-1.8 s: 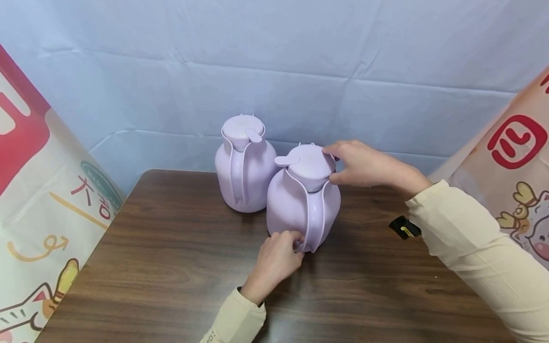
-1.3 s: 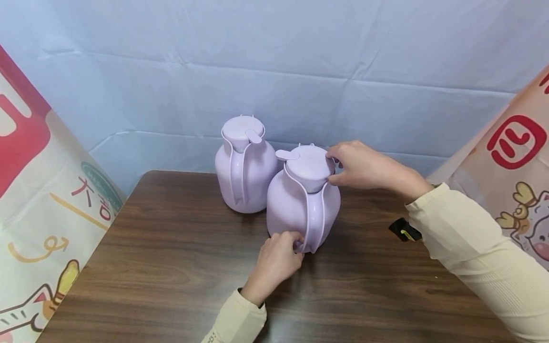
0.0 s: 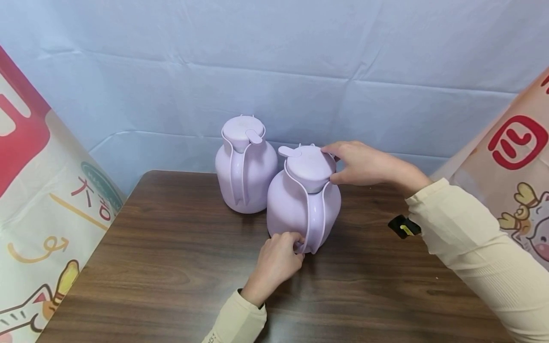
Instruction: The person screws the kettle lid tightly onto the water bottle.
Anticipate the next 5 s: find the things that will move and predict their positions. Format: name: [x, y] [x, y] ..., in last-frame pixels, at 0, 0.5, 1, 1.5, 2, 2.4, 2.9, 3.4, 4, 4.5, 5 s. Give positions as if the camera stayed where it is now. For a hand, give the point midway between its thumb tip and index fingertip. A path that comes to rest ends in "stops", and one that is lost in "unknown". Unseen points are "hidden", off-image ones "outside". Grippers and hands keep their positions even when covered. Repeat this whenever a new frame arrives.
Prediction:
right hand: [332, 164] [334, 166] [335, 172] [334, 164] [336, 164] [336, 166] [339, 174] [334, 164] [337, 164] [340, 175] [337, 168]

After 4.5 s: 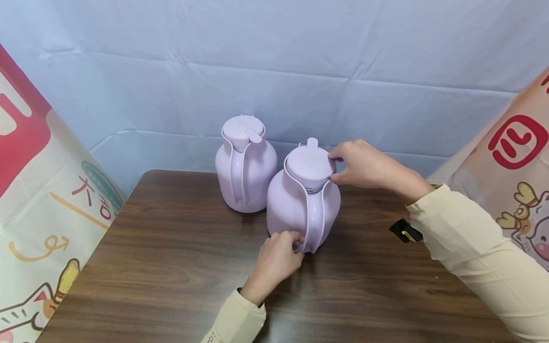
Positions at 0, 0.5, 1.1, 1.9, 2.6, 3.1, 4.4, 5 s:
right hand: [340, 174] [337, 167] [337, 164] [338, 172] [336, 166] [338, 171] [340, 170] [347, 160]

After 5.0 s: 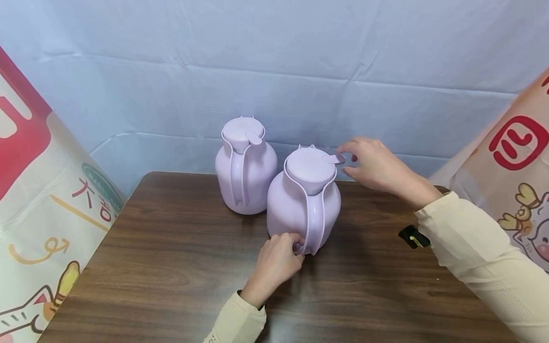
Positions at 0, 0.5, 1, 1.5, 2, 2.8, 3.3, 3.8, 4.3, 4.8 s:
right hand: [347, 161] [343, 162] [342, 163] [343, 168] [344, 171] [342, 174] [342, 175] stops

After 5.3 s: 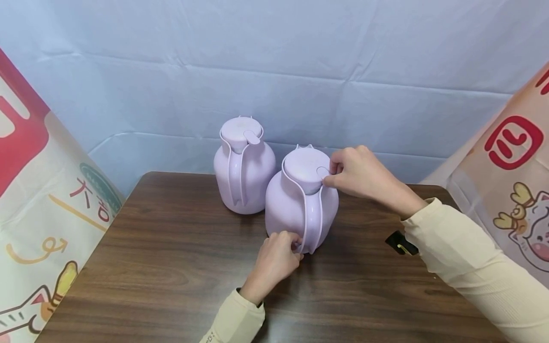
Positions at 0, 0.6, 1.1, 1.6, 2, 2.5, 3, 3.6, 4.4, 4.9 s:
right hand: [337, 180] [335, 181] [334, 181] [334, 181] [334, 182] [333, 181] [335, 188] [346, 216] [332, 237] [330, 239]

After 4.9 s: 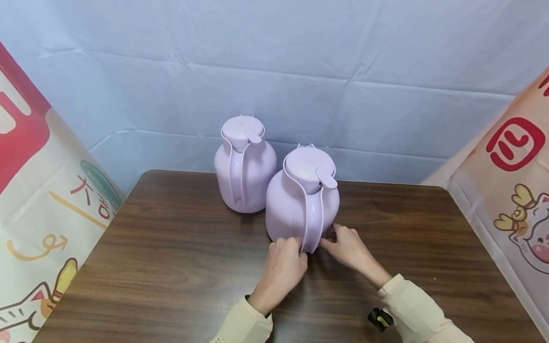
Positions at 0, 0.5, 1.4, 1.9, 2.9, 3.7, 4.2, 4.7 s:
lilac thermos kettle: [302, 205] [302, 205] [304, 202] [305, 199] [308, 189] [309, 182] [309, 177] [309, 175]
lilac kettle lid with lever: [309, 164] [309, 164] [312, 161] [313, 158] [316, 148] [317, 141] [318, 137] [317, 135]
left hand: [305, 255] [305, 255] [302, 250] [303, 245] [310, 232] [314, 223] [316, 219] [319, 216]
right hand: [330, 239] [330, 239] [329, 239] [329, 235] [332, 221] [333, 211] [335, 207] [335, 203]

